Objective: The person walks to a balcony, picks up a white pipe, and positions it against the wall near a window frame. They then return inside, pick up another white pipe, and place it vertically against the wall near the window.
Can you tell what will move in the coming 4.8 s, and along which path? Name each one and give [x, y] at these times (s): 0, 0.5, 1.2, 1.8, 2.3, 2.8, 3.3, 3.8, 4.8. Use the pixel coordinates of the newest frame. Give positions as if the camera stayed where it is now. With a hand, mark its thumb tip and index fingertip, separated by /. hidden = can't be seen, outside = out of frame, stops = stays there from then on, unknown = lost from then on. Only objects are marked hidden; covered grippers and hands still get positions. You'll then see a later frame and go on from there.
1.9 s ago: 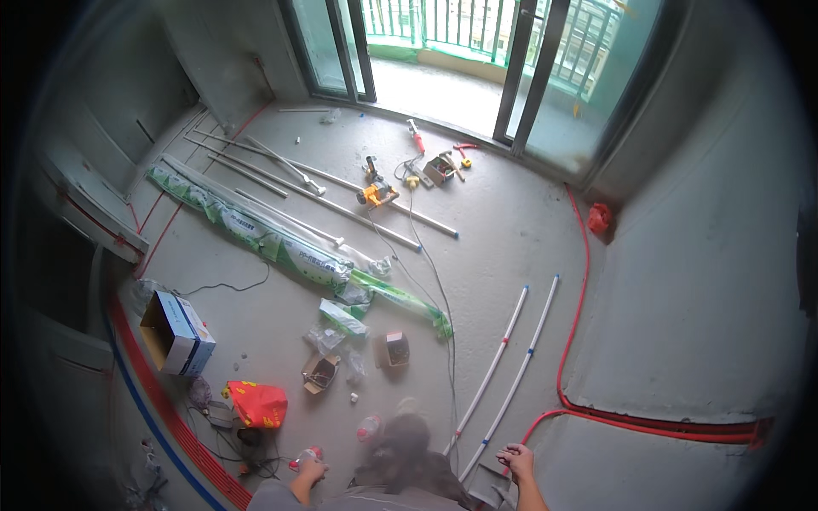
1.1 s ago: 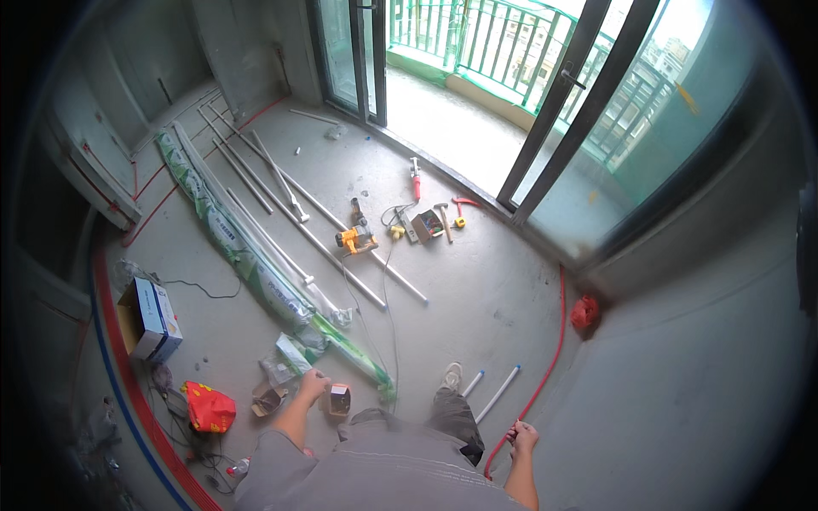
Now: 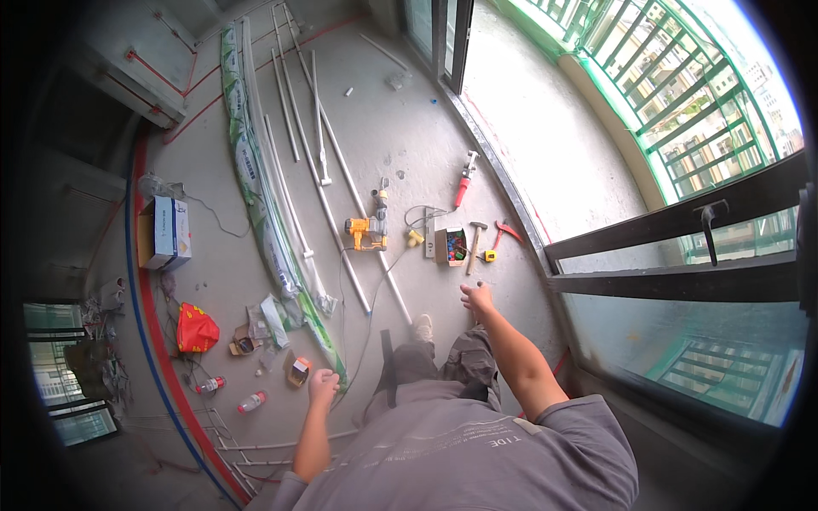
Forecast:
left hand: [336, 375]/[333, 373] [406, 418]/[406, 419] [458, 444]/[458, 444] [448, 444]/[449, 443] [432, 425]/[434, 422] [409, 389]/[411, 393] [369, 315]/[370, 318] [419, 250]/[418, 255] [458, 78]/[456, 81]
right hand: [461, 287]/[478, 284] [523, 341]/[525, 340] [567, 364]/[567, 359] [575, 390]/[567, 390] [563, 355]/[559, 359] [537, 315]/[534, 313] [563, 250]/[562, 251] [583, 173]/[580, 175] [619, 132]/[615, 134]

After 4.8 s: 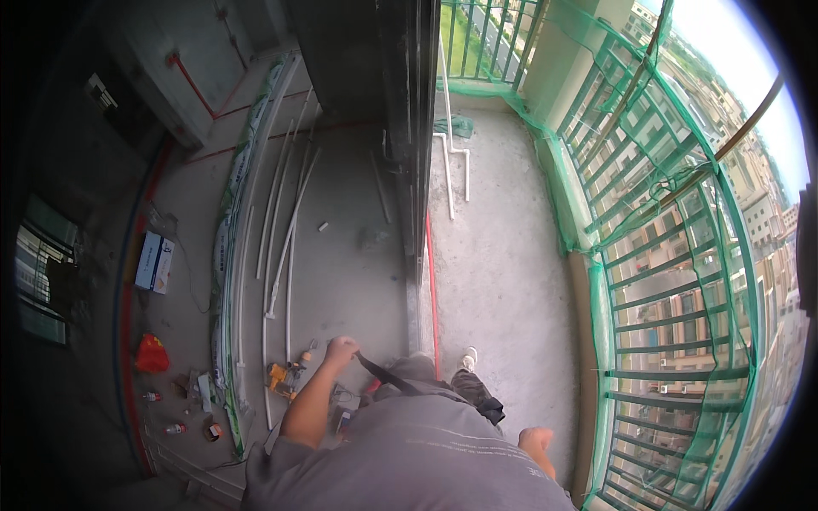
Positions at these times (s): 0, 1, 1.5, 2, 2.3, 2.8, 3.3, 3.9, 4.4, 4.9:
left hand: [357, 346]/[356, 346] [404, 367]/[399, 376] [410, 322]/[408, 330] [469, 323]/[462, 329] [460, 348]/[459, 354] [481, 387]/[480, 394] [446, 368]/[446, 372] [519, 290]/[517, 295] [501, 212]/[501, 217] [524, 195]/[527, 197]
right hand: [541, 425]/[536, 424] [534, 366]/[532, 371] [550, 328]/[552, 331] [563, 311]/[562, 314] [573, 291]/[572, 292] [553, 277]/[550, 278] [564, 270]/[562, 271] [587, 227]/[588, 227] [555, 159]/[553, 162] [472, 74]/[467, 71]

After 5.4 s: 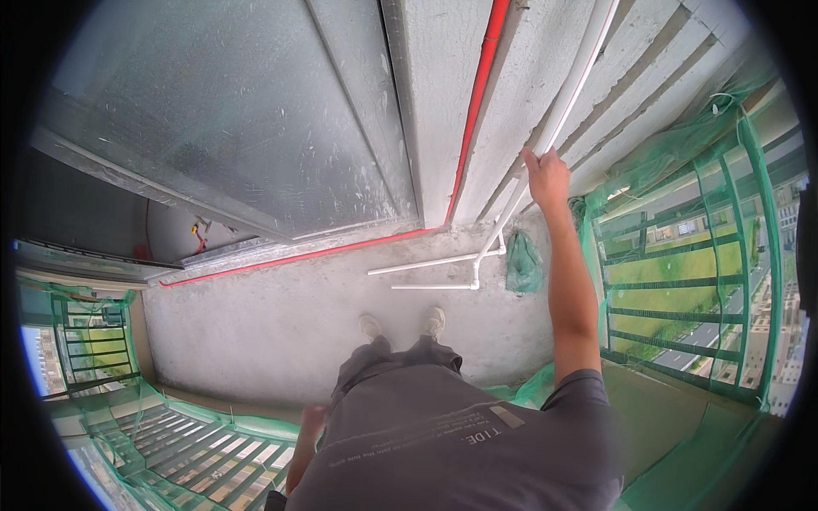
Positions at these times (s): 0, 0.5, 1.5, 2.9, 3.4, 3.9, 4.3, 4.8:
long white pipe with elbow joints: [542, 151] [562, 127] [554, 125] [553, 128] [553, 123] [562, 132] [566, 147] [580, 113]
left hand: [325, 413]/[326, 411] [322, 389]/[322, 393] [337, 405]/[336, 406] [338, 404]/[337, 405] [342, 403]/[342, 405] [346, 407]/[346, 408] [342, 400]/[341, 400] [343, 393]/[340, 394]
right hand: [525, 150]/[541, 163] [545, 125]/[558, 139] [540, 121]/[547, 128] [541, 124]/[552, 137] [538, 122]/[557, 125] [541, 131]/[569, 127] [545, 136]/[559, 137] [565, 100]/[570, 111]

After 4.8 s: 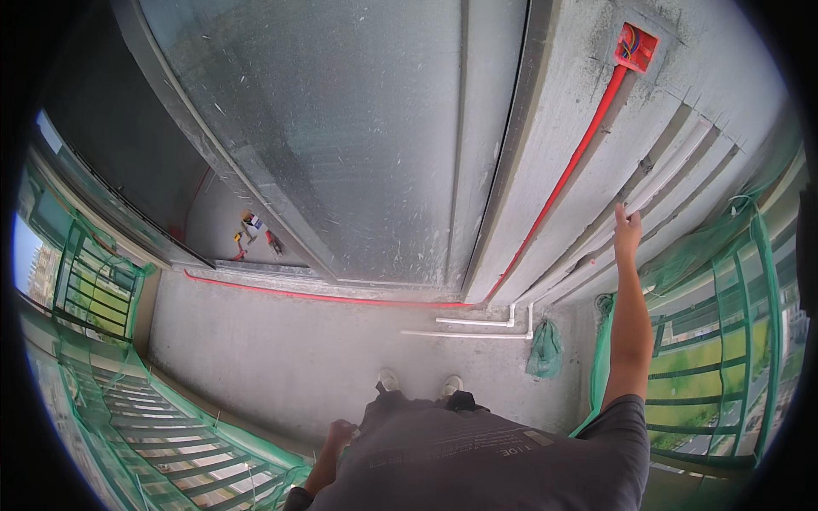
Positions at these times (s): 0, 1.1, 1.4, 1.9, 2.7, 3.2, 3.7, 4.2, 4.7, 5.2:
long white pipe with elbow joints: [624, 217] [615, 203] [619, 209] [604, 209] [598, 213] [598, 210] [607, 212] [591, 256] [300, 270] [187, 245]
left hand: [357, 430]/[353, 431] [357, 365]/[358, 361] [360, 398]/[361, 392] [348, 443]/[346, 443] [350, 432]/[349, 432] [345, 418]/[343, 423] [349, 436]/[349, 434] [343, 453]/[339, 452] [276, 450]/[277, 451] [259, 429]/[260, 430]
right hand: [616, 205]/[617, 214] [603, 184]/[607, 186] [606, 187]/[610, 185] [605, 182]/[608, 188] [609, 185]/[610, 189] [609, 186]/[611, 191] [608, 186]/[613, 193] [657, 197]/[650, 205] [411, 206]/[418, 215] [275, 225]/[281, 232]

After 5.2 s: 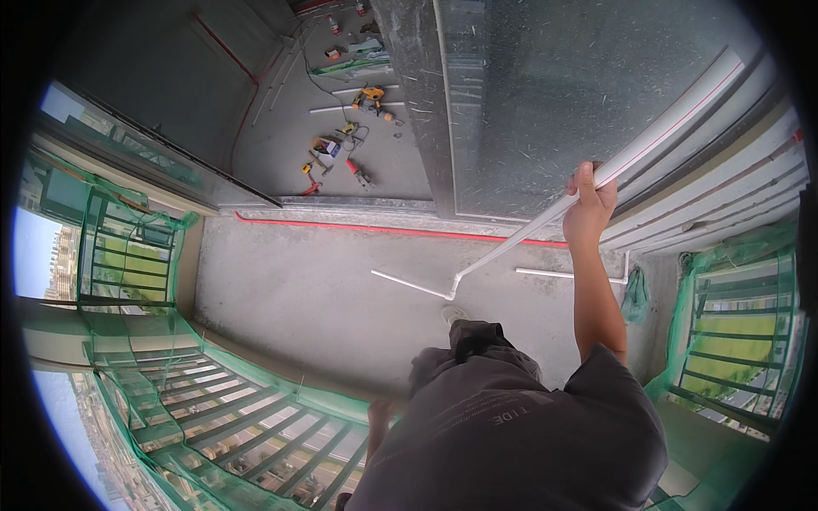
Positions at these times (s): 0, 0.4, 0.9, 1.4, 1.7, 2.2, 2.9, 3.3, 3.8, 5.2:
long white pipe with elbow joints: [575, 194] [396, 129] [623, 217] [739, 250] [738, 244] [722, 221] [699, 228] [699, 228] hidden hidden
left hand: [391, 402]/[390, 402] [346, 367]/[348, 368] [300, 320]/[300, 322] [362, 356]/[359, 357] [368, 371]/[366, 376] [379, 375]/[378, 381] [336, 333]/[334, 338] [296, 244]/[290, 251] [315, 140]/[314, 143] [492, 26]/[488, 22]
right hand: [584, 165]/[580, 173] [477, 126]/[483, 146] [716, 211]/[708, 232] [747, 226]/[746, 235] [743, 218]/[741, 222] [729, 204]/[736, 216] [479, 320]/[481, 323] [461, 248]/[462, 251] [417, 217]/[414, 223] [458, 101]/[451, 109]

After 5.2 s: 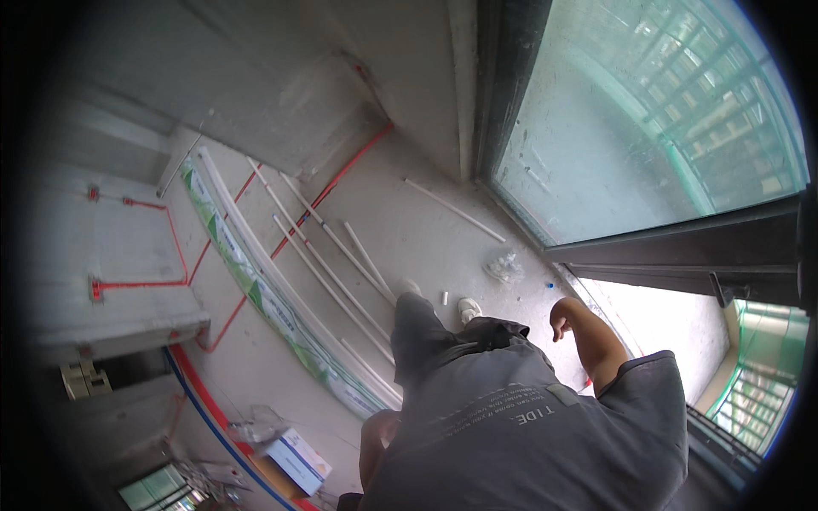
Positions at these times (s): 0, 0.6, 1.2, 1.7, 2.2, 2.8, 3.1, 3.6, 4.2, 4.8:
short straight white pipe: [454, 210] [454, 210] [454, 210] [460, 214] [460, 217] [457, 245] [477, 222] [503, 237] [518, 277] [579, 335]
small white pipe offcut: [445, 298] [445, 298] [445, 298] [445, 298] [445, 311] [512, 307] [537, 306] stops
clear plastic bag of fittings: [502, 266] [502, 266] [502, 266] [502, 266] [502, 266] [502, 266] [502, 266] [506, 269] [530, 330] [586, 379]
left hand: [399, 419]/[399, 427] [307, 200]/[306, 204] [357, 197]/[353, 197] [414, 197]/[421, 192] [415, 194]/[419, 191] [410, 210]/[413, 209] [425, 184]/[427, 180] [439, 203]/[439, 197] [452, 244]/[450, 240] [543, 311]/[540, 306]
right hand: [552, 343]/[557, 341] [449, 332]/[450, 338] [408, 330]/[406, 334] [380, 325]/[379, 329] [443, 308]/[447, 310] [419, 289]/[422, 296] [406, 331]/[404, 334] [510, 286]/[519, 292] [543, 334]/[541, 333] [561, 412]/[565, 420]

